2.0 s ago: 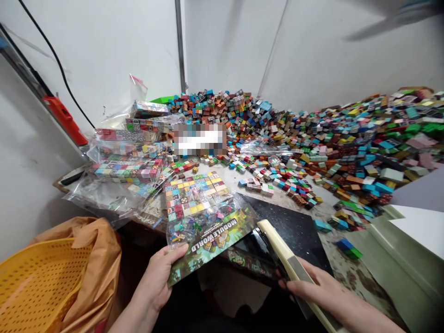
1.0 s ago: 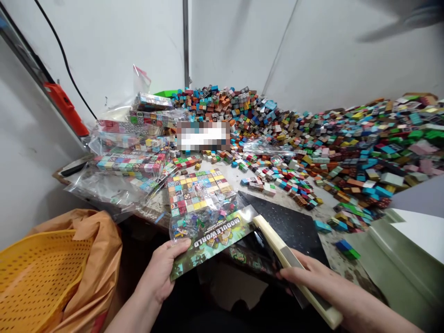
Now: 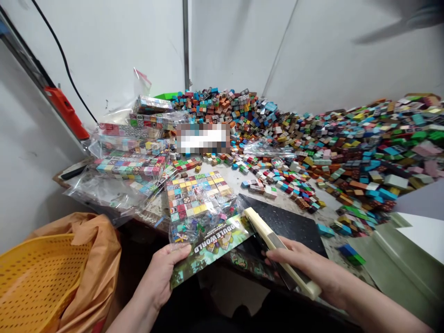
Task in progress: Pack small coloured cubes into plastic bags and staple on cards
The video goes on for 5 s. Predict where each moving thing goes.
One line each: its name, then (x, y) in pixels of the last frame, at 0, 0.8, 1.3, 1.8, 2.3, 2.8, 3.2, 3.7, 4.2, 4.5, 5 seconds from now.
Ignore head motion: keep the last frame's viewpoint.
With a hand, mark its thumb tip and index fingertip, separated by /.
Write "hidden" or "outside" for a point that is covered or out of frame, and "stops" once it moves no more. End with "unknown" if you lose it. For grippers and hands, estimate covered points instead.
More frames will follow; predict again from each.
cream plier stapler: (277, 248) (273, 243) (272, 245) (280, 245) (276, 243) (283, 237) (281, 241) (279, 243) (276, 242) stops
right hand: (270, 250)/(268, 254) (257, 243)/(267, 261) (259, 249)/(267, 263) (273, 251)/(272, 258) (270, 253)/(275, 243) (273, 241)/(273, 241) (274, 250)/(280, 264) (267, 243)/(276, 264) (266, 250)/(276, 263) (265, 251)/(272, 260) (263, 255)/(274, 268)

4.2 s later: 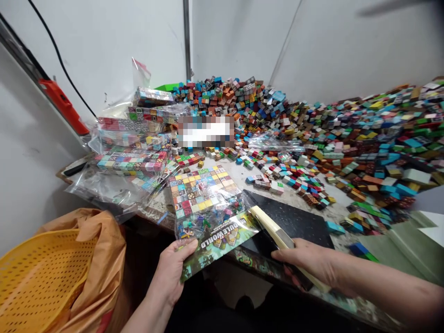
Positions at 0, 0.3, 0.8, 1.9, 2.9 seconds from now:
cream plier stapler: (284, 242) (285, 244) (283, 244) (293, 240) (295, 240)
right hand: (273, 250)/(284, 264) (272, 252)/(279, 260) (270, 255)/(281, 270) (287, 242)/(292, 251) (292, 247)/(289, 249)

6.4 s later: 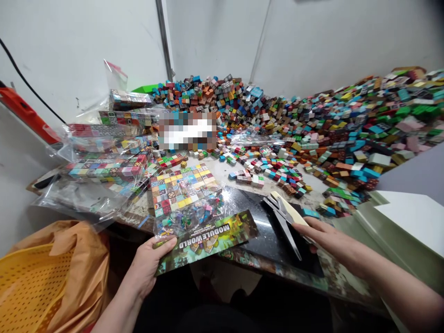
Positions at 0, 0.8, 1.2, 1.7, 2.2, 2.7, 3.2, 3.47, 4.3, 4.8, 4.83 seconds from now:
clear plastic bag of coloured cubes: (187, 198) (186, 197) (188, 196) (187, 197) (185, 198) (185, 200) (188, 206) (189, 211) (193, 206) stops
green Module World header card: (206, 240) (207, 240) (206, 239) (207, 243) (207, 241) (209, 240) (223, 239) (233, 245) (234, 236) (235, 232) (236, 231)
left hand: (179, 240)/(174, 236) (178, 240)/(175, 236) (176, 239)/(174, 237) (176, 240)/(175, 238) (177, 241)/(175, 238) (179, 243)/(176, 242) (196, 249)/(194, 245) (202, 258)/(215, 274) (236, 192)/(237, 189) (236, 187)/(236, 187) (236, 187)/(236, 187)

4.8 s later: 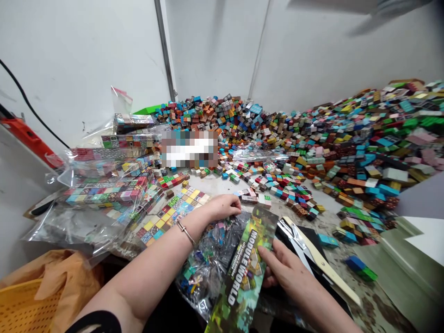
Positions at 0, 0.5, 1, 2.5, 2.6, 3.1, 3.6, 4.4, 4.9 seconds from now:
clear plastic bag of coloured cubes: (194, 237) (192, 236) (187, 234) (182, 244) stops
green Module World header card: (244, 270) (239, 270) (229, 268) (208, 296) stops
cream plier stapler: (310, 253) (310, 253) (310, 253) (310, 253) (310, 253) (310, 253) (306, 249) (305, 253) (303, 264)
left hand: (241, 212)/(240, 212) (238, 210)/(238, 210) (235, 207)/(239, 210) (182, 321)/(189, 318) (172, 314)/(185, 314) (183, 311)/(194, 305) (192, 314)/(194, 307) stops
right hand: (255, 245)/(255, 249) (246, 241)/(248, 248) (232, 233)/(232, 234) (237, 237)/(239, 231) (237, 238)/(239, 230) (238, 237)/(239, 232) (281, 238)/(281, 232) (313, 265)/(320, 266) (318, 293)/(310, 275)

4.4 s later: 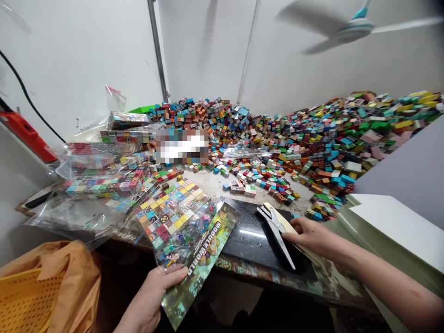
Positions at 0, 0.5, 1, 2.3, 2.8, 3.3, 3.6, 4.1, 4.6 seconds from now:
green Module World header card: (202, 260) (200, 258) (198, 261) (196, 261) stops
cream plier stapler: (282, 229) (281, 238) (284, 251) (266, 235) (254, 225) (253, 226) (253, 224) (252, 228) (256, 228)
left hand: (189, 271)/(191, 270) (189, 270)/(191, 269) (189, 271)/(190, 268) (187, 268)/(190, 265) (187, 269)/(187, 266) (186, 267)/(187, 267) (185, 265)/(187, 265) (183, 263)/(186, 260) (184, 267)/(185, 264)
right hand: (285, 232)/(290, 234) (287, 251)/(283, 241) (287, 262)/(274, 257) (259, 240)/(252, 238) (249, 231)/(247, 236) (238, 231)/(249, 240) (238, 233)/(246, 238) (242, 237)/(247, 240) (246, 233)/(253, 240)

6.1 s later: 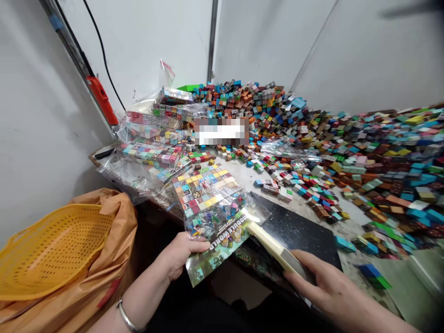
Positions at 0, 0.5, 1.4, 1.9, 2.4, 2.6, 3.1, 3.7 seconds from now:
green Module World header card: (224, 241) (228, 240) (223, 237) (220, 236) (222, 233) (221, 232) (223, 233) (227, 234)
cream plier stapler: (289, 261) (265, 252) (263, 243) (260, 243) (259, 243) (259, 245) (263, 252) (258, 275)
left hand: (213, 247)/(212, 242) (213, 249)/(212, 242) (211, 244)/(208, 242) (209, 242)/(206, 241) (210, 240)/(206, 241) (210, 239)/(206, 240) (211, 240)/(207, 239) (206, 235)/(212, 237)
right hand: (287, 270)/(281, 264) (263, 262)/(264, 265) (258, 255)/(257, 250) (253, 258)/(259, 268) (256, 259)/(266, 273) (261, 268)/(267, 278) (257, 268)/(261, 278) (251, 297)/(255, 305)

